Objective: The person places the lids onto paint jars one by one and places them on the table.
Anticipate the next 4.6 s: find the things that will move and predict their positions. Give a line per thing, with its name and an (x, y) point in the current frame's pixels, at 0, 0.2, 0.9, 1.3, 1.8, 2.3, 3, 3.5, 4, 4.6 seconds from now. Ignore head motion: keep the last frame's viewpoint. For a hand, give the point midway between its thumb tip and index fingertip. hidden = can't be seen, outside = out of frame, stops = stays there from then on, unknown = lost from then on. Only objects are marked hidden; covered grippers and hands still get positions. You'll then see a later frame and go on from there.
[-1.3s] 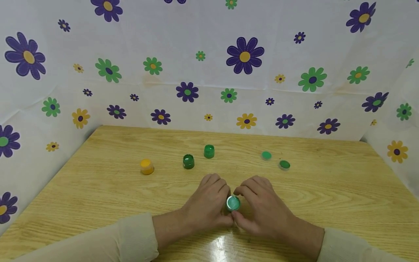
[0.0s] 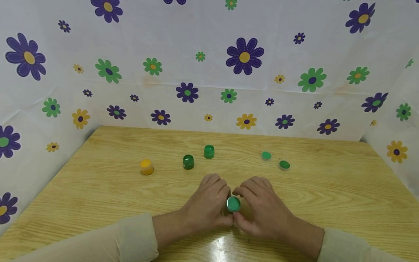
green paint jar with light green lid: (233, 205) (233, 205) (233, 208) (233, 214) (214, 214) (175, 203) (127, 187) (118, 174) stops
left hand: (222, 203) (223, 203) (224, 206) (226, 213) (205, 210) (171, 201) (128, 184) (120, 173) (135, 163) (173, 163)
right hand: (226, 199) (227, 200) (227, 203) (226, 208) (232, 204) (256, 187) (288, 170) (303, 168) (296, 167) (276, 163)

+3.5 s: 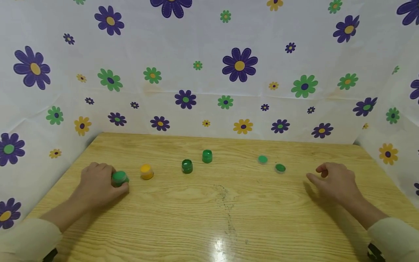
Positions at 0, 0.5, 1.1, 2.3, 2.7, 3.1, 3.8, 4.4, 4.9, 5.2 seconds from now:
dark green paint jar: (187, 166) (187, 166) (187, 166) (187, 166) (190, 170) (199, 182) (224, 216) (227, 209) stops
dark green jar lid: (280, 168) (280, 168) (280, 168) (280, 168) (279, 169) (268, 180) (244, 200) (240, 199) (237, 206) (234, 209)
left hand: (121, 178) (135, 167) (172, 167) (182, 166) (185, 170) (192, 181) (214, 215) (219, 207) stops
right hand: (299, 171) (291, 170) (272, 166) (270, 168) (268, 168) (258, 179) (235, 199) (233, 197) (230, 202) (227, 204)

